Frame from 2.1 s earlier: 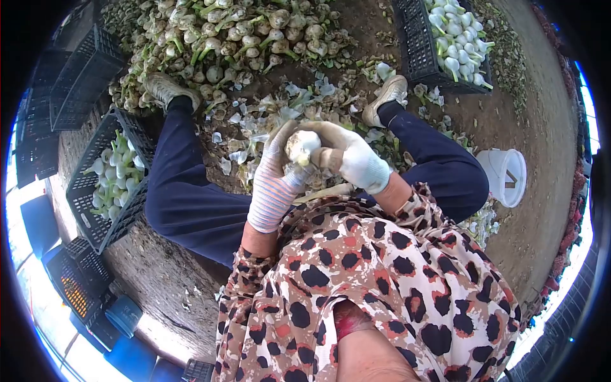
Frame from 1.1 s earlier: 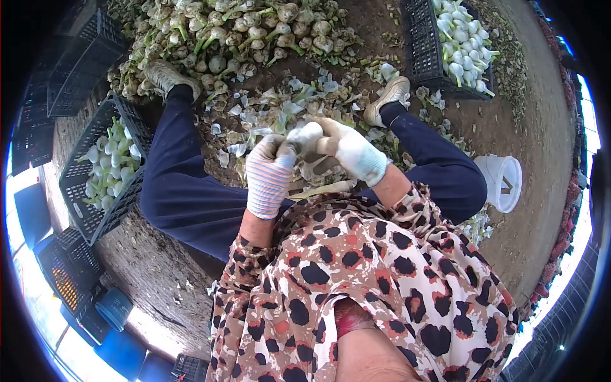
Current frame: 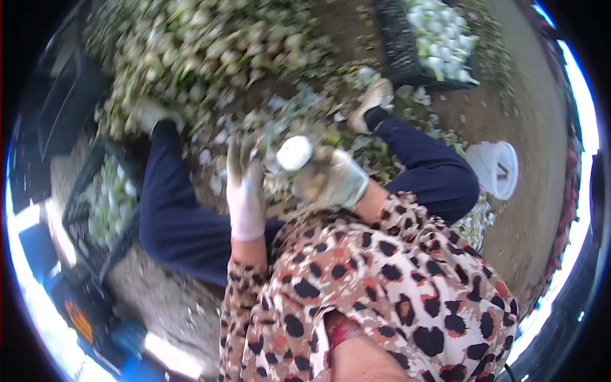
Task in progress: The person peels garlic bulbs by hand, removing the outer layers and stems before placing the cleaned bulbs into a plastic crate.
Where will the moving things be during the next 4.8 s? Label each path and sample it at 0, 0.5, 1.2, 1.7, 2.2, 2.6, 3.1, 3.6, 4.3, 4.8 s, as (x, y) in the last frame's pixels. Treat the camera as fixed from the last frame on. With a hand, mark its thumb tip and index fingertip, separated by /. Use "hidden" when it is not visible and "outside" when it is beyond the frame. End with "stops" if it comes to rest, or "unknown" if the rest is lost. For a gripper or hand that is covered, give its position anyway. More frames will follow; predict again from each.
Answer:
garlic bulb: (295, 153) (458, 78) hidden hidden hidden hidden hidden hidden hidden hidden
garlic bulb with green stem: hidden hidden hidden (260, 153) (262, 201) (267, 213) (271, 217) (269, 213) (281, 226) (275, 206)
left hand: (259, 168)/(252, 146) (299, 154)/(303, 158) (293, 163)/(294, 168) (274, 167)/(247, 130) (285, 206)/(244, 174) (291, 232)/(252, 186) (280, 232)/(266, 188) (240, 203)/(265, 189) (287, 233)/(269, 202) (265, 216)/(257, 180)
right hand: (311, 149)/(291, 156) (465, 87)/(459, 77) (344, 51)/(331, 39) (275, 121)/(267, 124) (273, 198)/(266, 170) (294, 201)/(276, 184) (299, 204)/(286, 184) (307, 194)/(296, 183) (300, 215)/(298, 205) (305, 210)/(298, 201)

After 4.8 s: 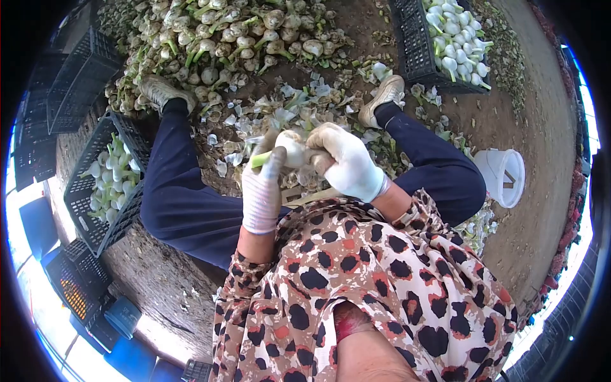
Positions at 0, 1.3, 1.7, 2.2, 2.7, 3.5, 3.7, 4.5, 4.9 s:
garlic bulb with long green stem: (313, 47) (308, 50) (271, 117) (287, 149) (291, 169) (290, 163) (289, 162) (312, 160) (301, 160)
left hand: (282, 156)/(274, 130) (241, 108)/(249, 104) (275, 120)/(267, 109) (310, 168)/(274, 122) (242, 163)/(302, 144) (273, 183)/(272, 133) (293, 180)/(279, 139) (299, 172)/(293, 161) (264, 150)/(273, 146)
right hand: (317, 152)/(311, 143) (314, 54)/(311, 48) (314, 120)/(298, 99) (310, 140)/(296, 127) (311, 151)/(296, 133) (324, 146)/(312, 121) (322, 143)/(317, 124) (327, 171)/(303, 139) (322, 171)/(302, 138)

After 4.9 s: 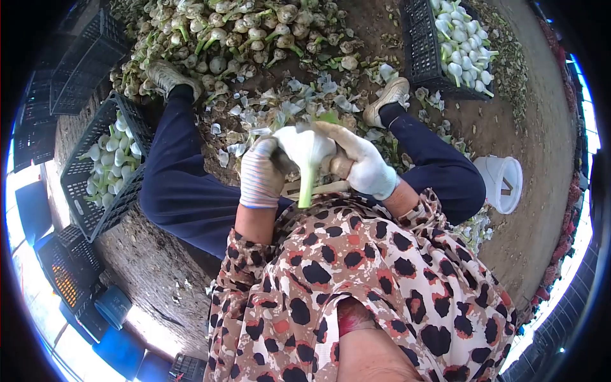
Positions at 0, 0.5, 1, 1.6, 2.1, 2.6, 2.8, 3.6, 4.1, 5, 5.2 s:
garlic bulb with long green stem: (311, 148) (305, 138) (300, 148) (282, 104) (78, 144) hidden hidden hidden hidden hidden hidden
garlic bulb with green stem: (349, 62) (349, 62) (349, 62) (349, 62) (356, 77) (300, 100) (300, 112) (317, 155) (318, 148) (320, 142) (324, 137)
left hand: (274, 138)/(283, 133) (216, 138)/(221, 131) (290, 136)/(289, 124) (264, 112)/(255, 101) (81, 159)/(94, 128) (304, 96)/(298, 93) (316, 118)/(294, 91) (334, 176)/(314, 124) (307, 150)/(311, 137) (303, 152)/(305, 130) (220, 126)/(235, 123)
right hand: (331, 160)/(314, 127) (329, 154)/(302, 139) (316, 155)/(302, 146) (300, 114)/(294, 96) (362, 79)/(364, 66) (320, 107)/(309, 81) (328, 110)/(319, 91) (337, 151)/(321, 131) (345, 148)/(336, 129) (335, 161)/(329, 127) (337, 158)/(327, 126)

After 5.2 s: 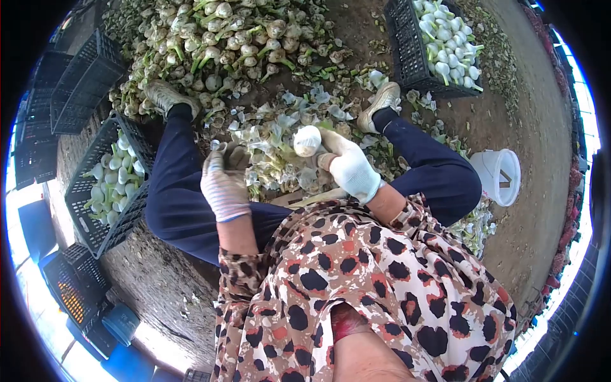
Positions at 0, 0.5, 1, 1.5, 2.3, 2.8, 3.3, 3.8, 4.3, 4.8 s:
garlic bulb with green stem: (306, 141) (303, 143) (290, 143) hidden hidden hidden hidden hidden hidden hidden
large garlic bulb with green stem: hidden hidden hidden hidden (262, 135) (279, 156) (282, 156) (292, 170) (281, 165) (288, 160)
left hand: (220, 149)/(231, 144) (251, 149)/(251, 152) (257, 146)/(263, 143) (241, 141)/(249, 141) (281, 147)/(248, 120) (299, 174)/(267, 131) (264, 156)/(281, 140) (274, 183)/(280, 142) (276, 171)/(270, 142) (303, 178)/(275, 137)
right hand: (321, 157)/(308, 132) (319, 161)/(302, 141) (305, 157)/(290, 147) (252, 43)/(258, 28) (279, 125)/(270, 116) (302, 143)/(286, 131) (308, 157)/(294, 136) (318, 149)/(313, 137) (333, 124)/(324, 110) (317, 175)/(300, 130)

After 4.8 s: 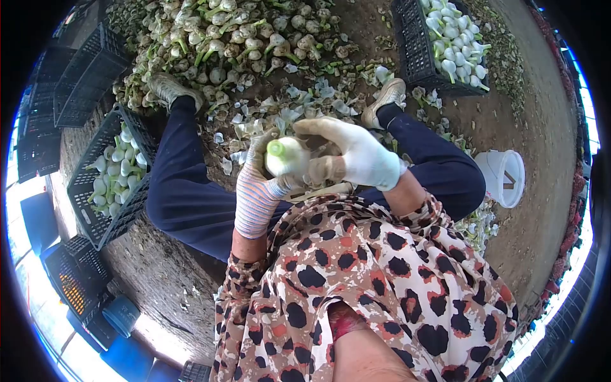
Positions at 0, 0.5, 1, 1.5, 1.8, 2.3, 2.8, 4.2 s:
large garlic bulb with green stem: (287, 159) (294, 168) (300, 165) (287, 160) (295, 155) (276, 148) (274, 133) (267, 139)
left hand: (301, 178)/(275, 134) (303, 188)/(286, 141) (311, 188)/(291, 140) (274, 151)/(275, 132) (296, 170)/(275, 126) (259, 152)/(270, 129) (270, 147)/(264, 120) (262, 156)/(253, 123)
right hand: (316, 175)/(300, 128) (321, 162)/(307, 145) (321, 143)/(317, 135) (332, 127)/(330, 117) (328, 139)/(314, 116) (327, 112)/(321, 105) (294, 128)/(287, 120) (297, 134)/(287, 123)

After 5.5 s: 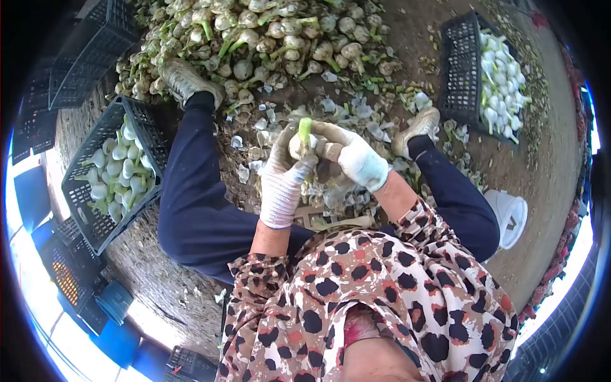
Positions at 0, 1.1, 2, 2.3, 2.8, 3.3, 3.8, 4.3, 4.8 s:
garlic bulb with green stem: (304, 146) (342, 211) (352, 193) (349, 192) (416, 165) hidden hidden hidden hidden
small garlic bulb: (387, 68) (387, 68) (387, 68) (387, 68) (387, 68) (387, 68) (400, 76) (339, 155) (357, 195)
left hand: (313, 156)/(294, 129) (313, 212)/(336, 193) (346, 209)/(339, 180) (285, 177)/(283, 166) (323, 175)/(328, 175) (368, 188)/(358, 163) (346, 167)/(342, 173) (349, 161)/(349, 147) (367, 224)/(354, 198)
right hand: (320, 146)/(307, 124) (366, 213)/(359, 202) (364, 216)/(361, 178) (371, 218)/(353, 176) (437, 181)/(419, 147) (405, 146)/(399, 124) (406, 76)/(413, 66) (371, 164)/(360, 138) (395, 225)/(374, 199)

